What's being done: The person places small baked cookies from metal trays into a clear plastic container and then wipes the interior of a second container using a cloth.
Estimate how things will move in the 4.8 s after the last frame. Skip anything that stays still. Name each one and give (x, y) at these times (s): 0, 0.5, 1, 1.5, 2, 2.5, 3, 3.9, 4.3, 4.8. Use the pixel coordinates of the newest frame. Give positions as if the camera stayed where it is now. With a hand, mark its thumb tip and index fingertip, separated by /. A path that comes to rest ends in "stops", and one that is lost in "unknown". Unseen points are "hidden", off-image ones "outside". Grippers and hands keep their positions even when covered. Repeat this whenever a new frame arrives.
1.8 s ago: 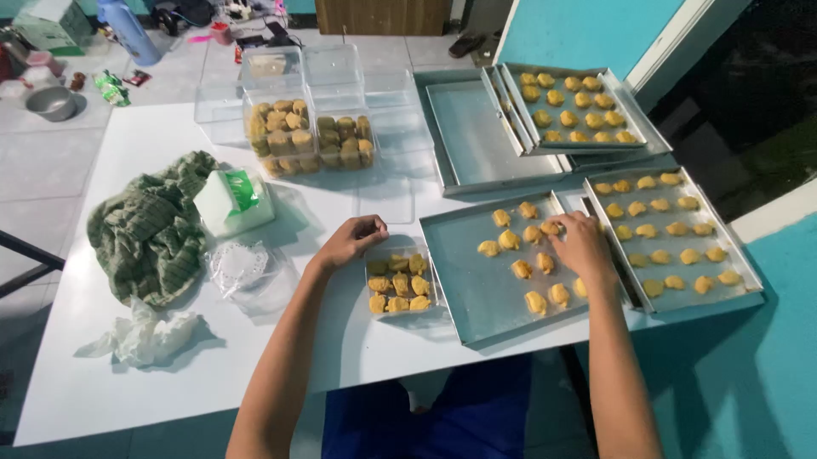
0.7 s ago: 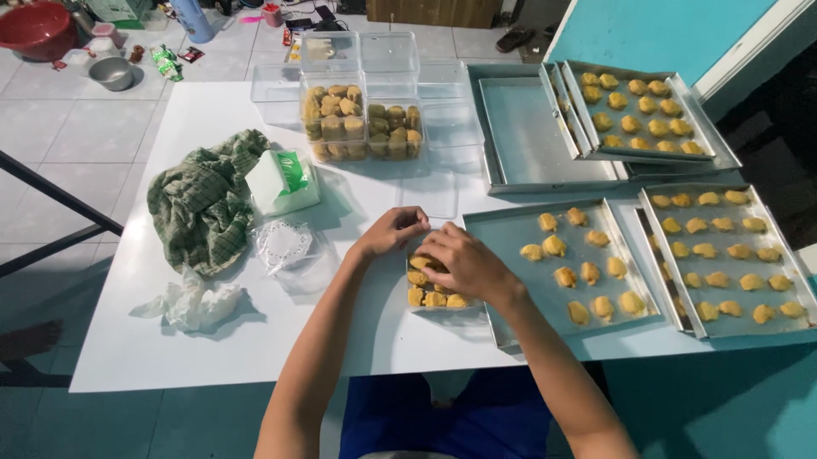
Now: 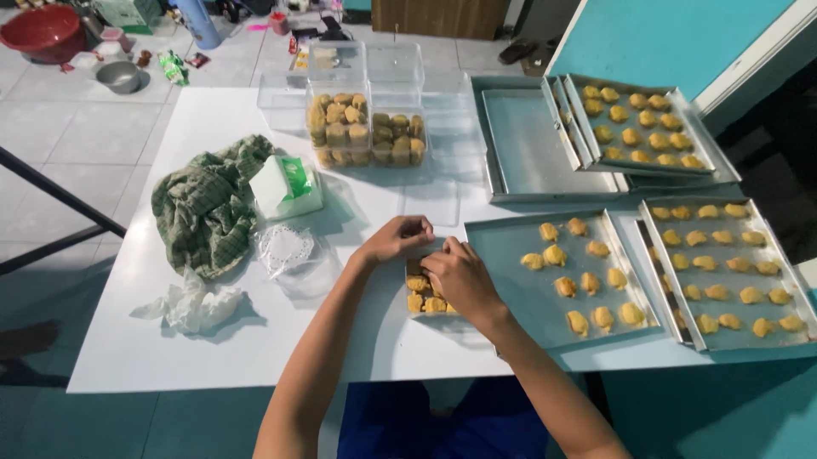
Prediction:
small golden cookie: (532, 261) (532, 261) (532, 261) (532, 261) (536, 260) (527, 266) (528, 265) (441, 281) stops
right hand: (430, 274)/(427, 270) (432, 266)/(424, 266) (530, 260)/(529, 248) (586, 288)/(585, 274) (546, 277)/(539, 257) (529, 274)/(530, 257) (526, 277)/(528, 262) (443, 292)/(442, 268) (438, 292)/(440, 272) (488, 265)/(487, 243)

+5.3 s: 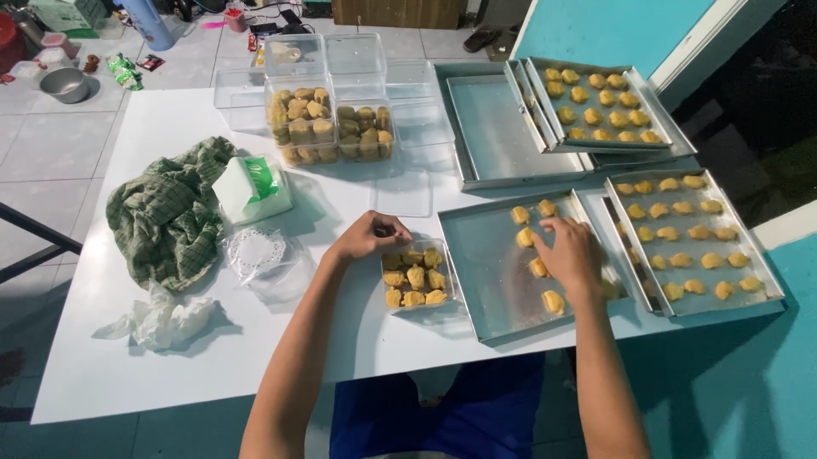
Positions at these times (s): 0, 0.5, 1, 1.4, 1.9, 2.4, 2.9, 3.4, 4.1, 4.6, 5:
small golden cookie: (520, 214) (505, 224) (506, 222) (496, 220) (439, 245) (407, 258) stops
small golden cookie: (526, 237) (526, 237) (526, 237) (526, 237) (526, 237) (526, 237) (526, 237) (526, 237) (529, 236) (464, 238) (431, 253)
right hand: (534, 238)/(542, 227) (513, 221)/(505, 214) (507, 227)/(520, 207) (497, 230)/(505, 215) (447, 256)/(439, 239) (412, 263)/(412, 255) (480, 236)/(472, 224) (563, 231)/(562, 213) (527, 244)/(533, 223) (469, 248)/(467, 225) (431, 260)/(430, 247)

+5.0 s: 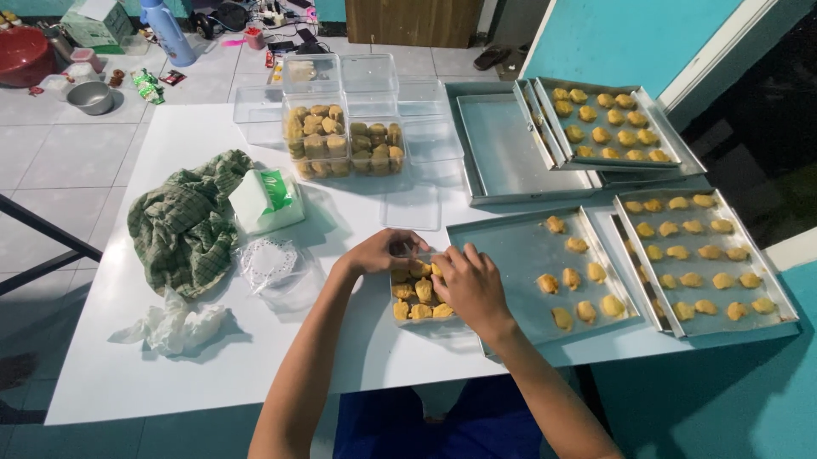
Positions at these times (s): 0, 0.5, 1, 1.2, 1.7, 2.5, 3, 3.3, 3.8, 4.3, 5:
small golden cookie: (555, 224) (555, 224) (554, 226) (546, 228) (470, 273) (443, 292) (444, 292) (444, 292) (445, 292) (445, 292) hidden
small golden cookie: (548, 283) (548, 283) (548, 283) (548, 283) (548, 283) (548, 283) (548, 283) (548, 283) (548, 283) (547, 284) (448, 293)
right hand: (439, 274)/(438, 262) (440, 281)/(439, 257) (549, 228)/(564, 219) (545, 238)/(552, 228) (473, 286)/(468, 259) (443, 299)/(446, 288) (431, 302)/(423, 286) (424, 301)/(421, 281) (563, 283)/(565, 261) (550, 296)/(552, 281) (453, 315)/(442, 300)

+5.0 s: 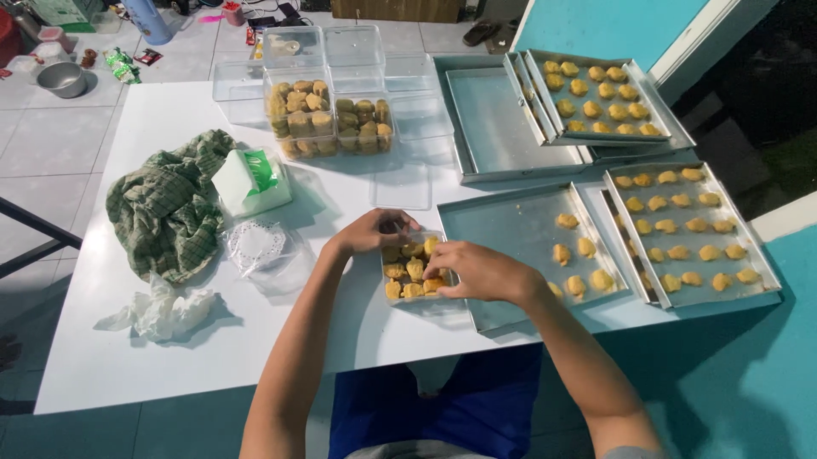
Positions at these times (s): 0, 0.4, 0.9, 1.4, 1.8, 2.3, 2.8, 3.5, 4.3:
small golden cookie: (554, 291) (554, 291) (551, 289) (549, 288) (496, 264) (419, 275) (419, 276) (426, 282) (434, 287)
right hand: (442, 291)/(430, 277) (436, 288)/(434, 287) (463, 261)/(456, 256) (547, 298)/(560, 288) (499, 277)/(496, 249) (406, 292)/(408, 276) (408, 288)/(415, 278) (415, 271)/(411, 262) (563, 249)/(575, 234)

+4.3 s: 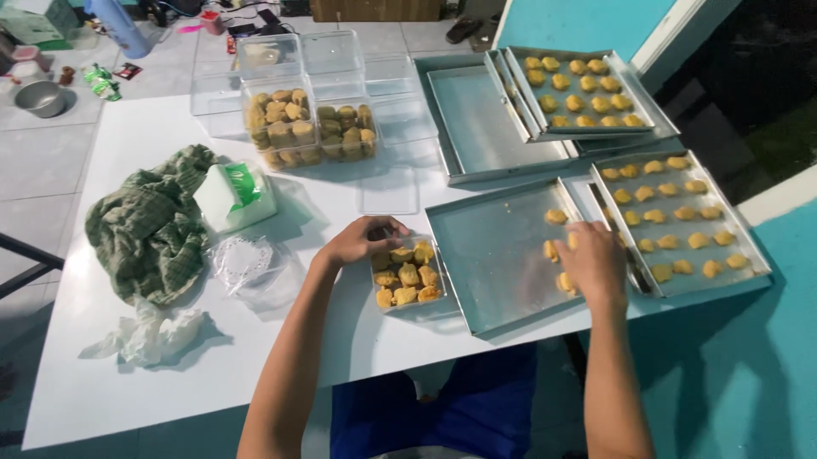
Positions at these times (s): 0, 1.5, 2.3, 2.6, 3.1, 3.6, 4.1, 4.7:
small golden cookie: (551, 250) (526, 252) (409, 268) (393, 273) (384, 280) stops
small golden cookie: (566, 282) (566, 282) (566, 282) (566, 282) (566, 282) (566, 282) (572, 282) (457, 264)
left hand: (402, 244)/(404, 236) (405, 243)/(406, 234) (399, 224)/(405, 233) (384, 207)/(404, 230) (380, 205)/(404, 233) (383, 205)/(404, 229) stops
right hand: (557, 248)/(569, 232) (530, 266)/(524, 238) (413, 277)/(408, 231) (386, 295)/(381, 249) (388, 291)/(373, 251) (475, 253)/(466, 224) (572, 283)/(588, 279) (458, 273)/(455, 256)

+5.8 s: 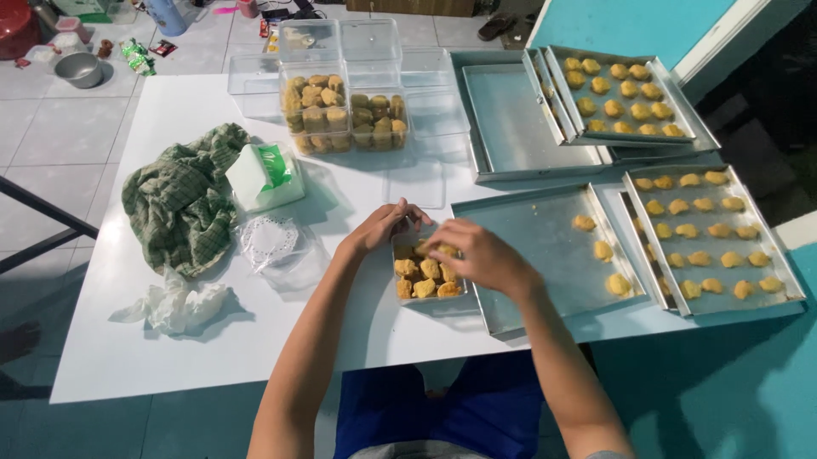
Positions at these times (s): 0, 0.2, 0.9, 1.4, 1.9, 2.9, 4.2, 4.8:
small golden cookie: (617, 284) (617, 284) (617, 282) (513, 252) (406, 254) (407, 254) (402, 243) (402, 243)
left hand: (409, 195)/(425, 227) (408, 198)/(423, 229) (407, 195)/(424, 225) (404, 195)/(423, 224) (400, 190)/(422, 227) (402, 191)/(420, 224) (407, 192)/(423, 216) (420, 227)/(413, 220)
right hand: (432, 253)/(429, 250) (520, 244)/(517, 234) (614, 297)/(624, 285) (518, 271)/(513, 242) (412, 262)/(405, 244) (408, 265)/(410, 253) (448, 300)/(445, 222) (444, 288)/(438, 208)

